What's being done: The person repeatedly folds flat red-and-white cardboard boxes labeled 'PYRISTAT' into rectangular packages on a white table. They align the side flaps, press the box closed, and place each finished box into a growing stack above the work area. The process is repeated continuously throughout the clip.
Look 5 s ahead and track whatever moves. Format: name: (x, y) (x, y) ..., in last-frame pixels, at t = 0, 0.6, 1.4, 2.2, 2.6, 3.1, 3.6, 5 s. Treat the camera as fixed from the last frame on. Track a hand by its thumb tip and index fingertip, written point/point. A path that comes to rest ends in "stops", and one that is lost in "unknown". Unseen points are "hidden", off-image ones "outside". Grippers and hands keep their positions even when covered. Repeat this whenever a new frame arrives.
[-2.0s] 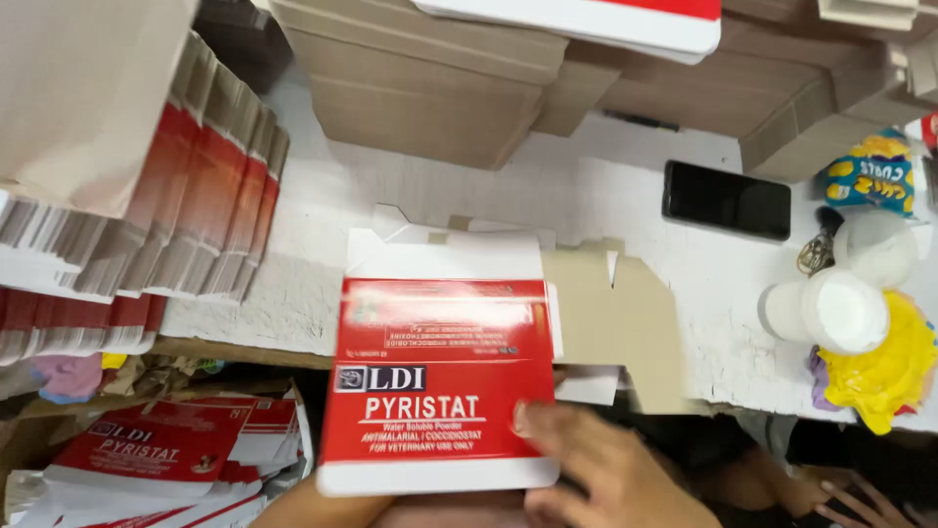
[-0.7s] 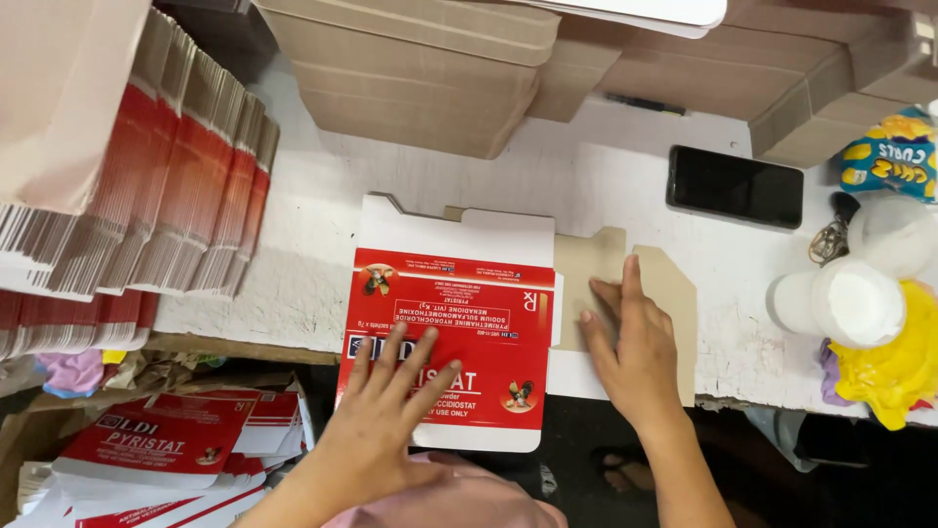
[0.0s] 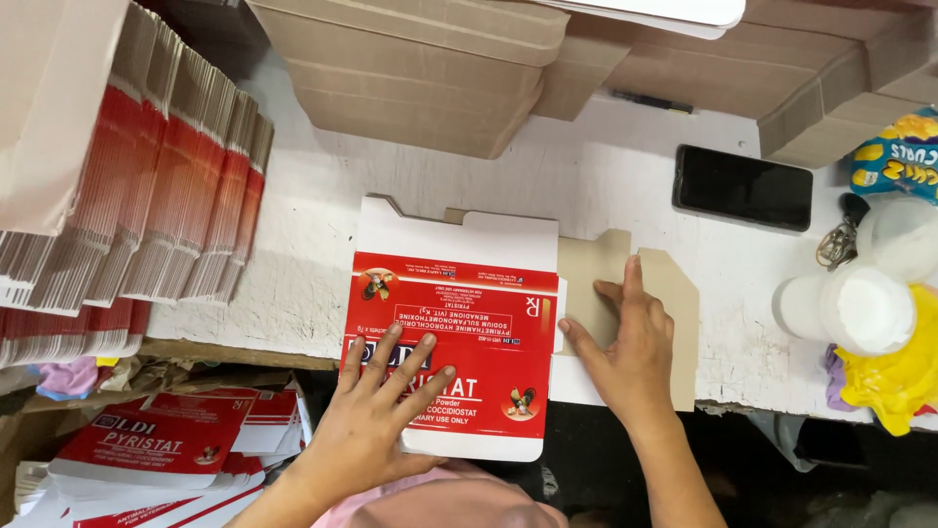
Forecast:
right hand: (565, 326)/(638, 256) (806, 301)/outside (776, 296)/(850, 274) (771, 308)/(830, 284) (726, 326)/(744, 291) (576, 302)/(564, 282) (582, 337)/(561, 310) (568, 334)/(605, 276)

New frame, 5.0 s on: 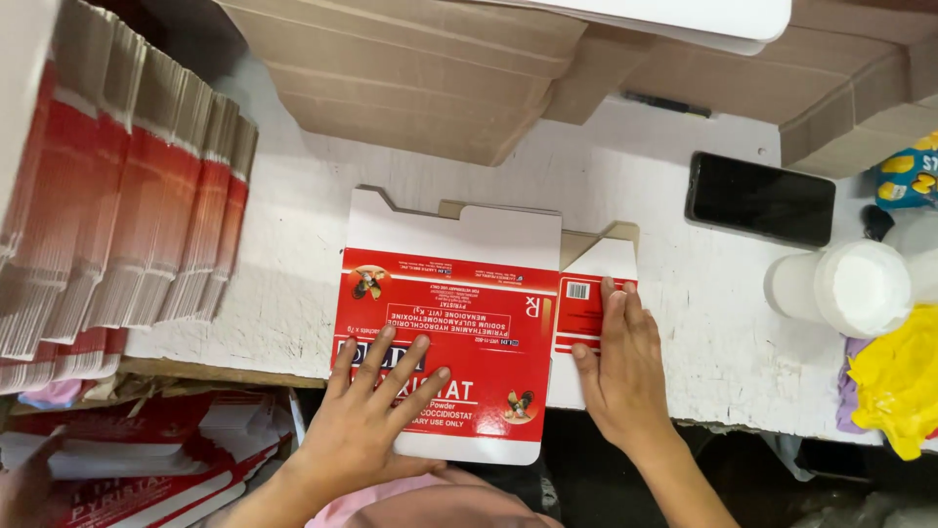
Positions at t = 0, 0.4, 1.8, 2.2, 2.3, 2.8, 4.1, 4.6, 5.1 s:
red-and-white PYRISTAT carton: (475, 336) (476, 336) (342, 338) hidden hidden hidden hidden hidden hidden
red-and-white PYRISTAT carton: (667, 13) (667, 13) (496, 347) (474, 332) (476, 323) (478, 319) (481, 338) (481, 339) (475, 333)
left hand: (440, 469)/(445, 372) (445, 470)/(446, 370) (565, 432)/(572, 366) unknown
right hand: (575, 346)/(616, 287) (574, 346)/(613, 287) (555, 454)/(541, 387) (573, 300)/(597, 244) (573, 296)/(597, 239) (563, 302)/(600, 242) (596, 311)/(575, 282) (594, 320)/(569, 291) (692, 325)/(711, 285)

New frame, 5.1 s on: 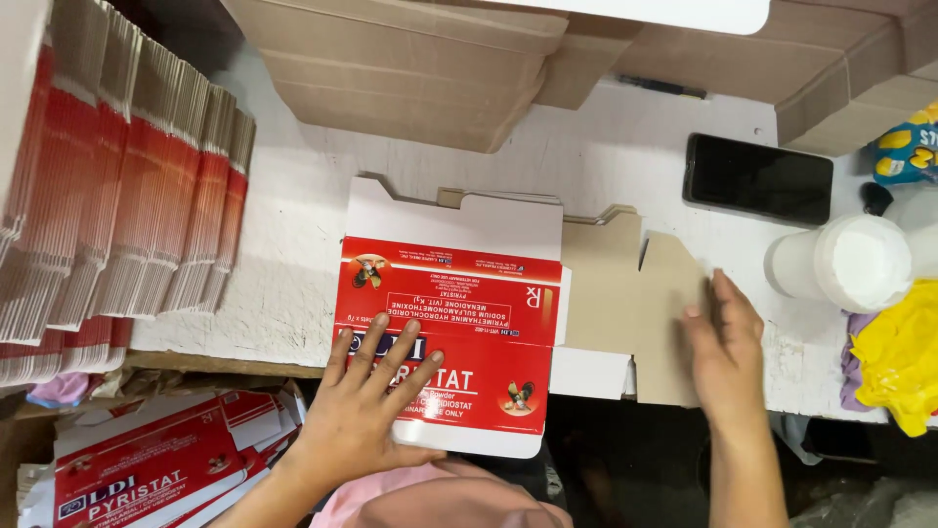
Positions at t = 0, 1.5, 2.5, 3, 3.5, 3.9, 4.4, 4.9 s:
red-and-white PYRISTAT carton: (475, 326) (478, 323) (491, 446) hidden hidden hidden hidden hidden
red-and-white PYRISTAT carton: (638, 12) (638, 12) (490, 228) (483, 327) stops
left hand: (442, 458)/(438, 352) (524, 401)/(506, 325) (549, 360)/(536, 316) (533, 492)/(512, 414) outside/(462, 427) (450, 361)/(414, 276) (443, 379)/(423, 288) (439, 386)/(428, 295)
right hand: (690, 313)/(709, 272) (577, 334)/(614, 276) (585, 431)/(557, 405) (580, 315)/(604, 256) (575, 311)/(606, 254) (571, 315)/(600, 257) (568, 323)/(600, 257) (567, 326)/(598, 259)

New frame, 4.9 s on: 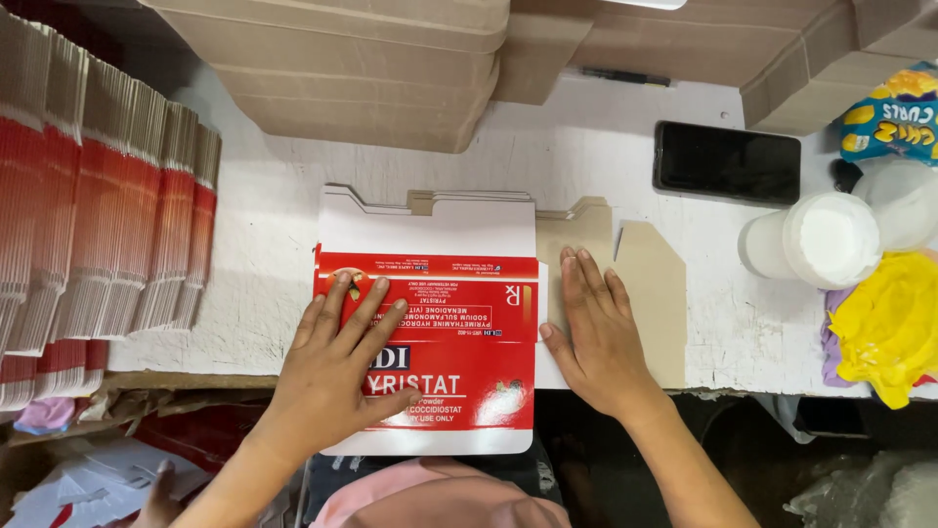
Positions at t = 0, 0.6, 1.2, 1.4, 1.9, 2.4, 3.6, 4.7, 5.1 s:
left hand: (419, 395)/(401, 305) (408, 401)/(401, 307) (411, 403)/(402, 307) (411, 404)/(402, 307) (327, 348)/(329, 314) (385, 395)/(386, 312) (469, 465)/(465, 363) (470, 475)/(461, 369) (472, 476)/(462, 368)
right hand: (545, 326)/(570, 256) (544, 330)/(567, 258) (543, 324)/(571, 255) (544, 326)/(570, 255) (542, 330)/(569, 257) (540, 328)/(566, 255) (761, 262)/(825, 230) (562, 299)/(545, 274) (566, 302)/(546, 277)

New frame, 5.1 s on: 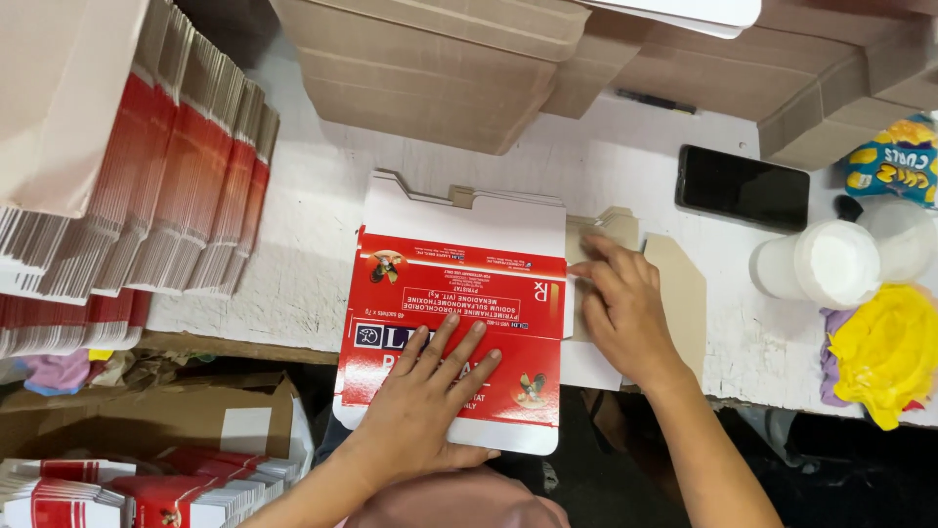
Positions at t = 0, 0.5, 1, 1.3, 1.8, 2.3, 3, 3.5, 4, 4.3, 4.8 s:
red-and-white PYRISTAT carton: (481, 318) (477, 315) (477, 313) (479, 314) (475, 317) (469, 318) (593, 375) hidden hidden hidden hidden
red-and-white PYRISTAT carton: (686, 9) (686, 9) (686, 9) (686, 9) (686, 9) outside (455, 330) (475, 327) (475, 308) stops
left hand: (496, 454)/(493, 351) (492, 449)/(493, 349) (484, 450)/(491, 350) (487, 451)/(491, 350) (573, 346)/(575, 283) (572, 350)/(572, 285) (592, 401)/(595, 329) unknown
right hand: (593, 298)/(576, 273) (663, 316)/(678, 279) (584, 323)/(619, 266) (576, 323)/(607, 270) (579, 327)/(621, 263) outside (518, 468)/(499, 414) (588, 328)/(623, 272) (591, 321)/(637, 263) stops

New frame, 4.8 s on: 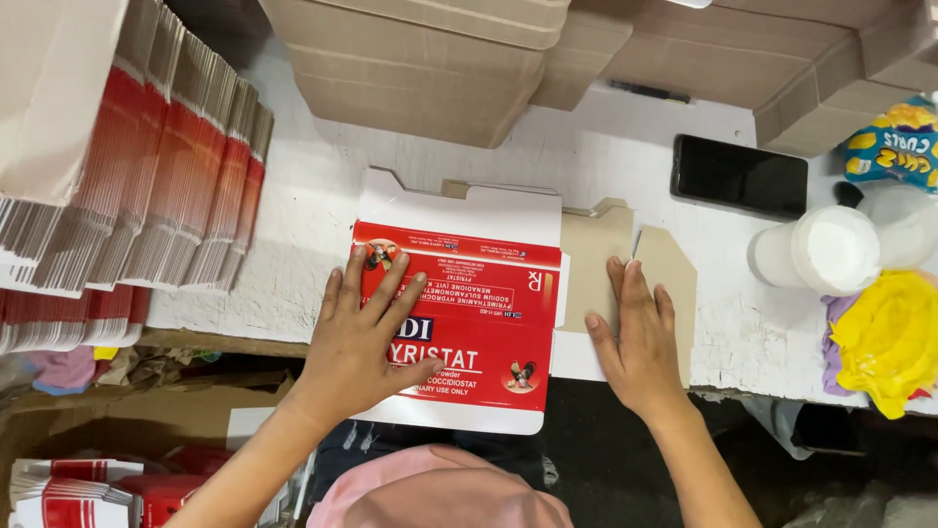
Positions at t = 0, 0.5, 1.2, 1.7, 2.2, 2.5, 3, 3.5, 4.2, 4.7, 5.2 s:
red-and-white PYRISTAT carton: outside outside outside outside outside outside outside outside outside (469, 315) (472, 312)
left hand: (439, 363)/(420, 275) (440, 366)/(420, 275) (440, 362)/(421, 274) (441, 366)/(422, 275) (441, 369)/(419, 279) (441, 366)/(418, 276) (463, 362)/(442, 277) (562, 355)/(559, 287) (556, 355)/(551, 293) (560, 523)/(548, 429) outside/(479, 455)
right hand: (593, 317)/(639, 257) (586, 299)/(575, 263) (587, 330)/(565, 301) (601, 353)/(579, 321) (598, 329)/(621, 262) (571, 329)/(605, 272) (570, 316)/(601, 265) (630, 190)/(691, 100) (700, 179)/(701, 138) (583, 300)/(598, 249) (583, 300)/(615, 243)

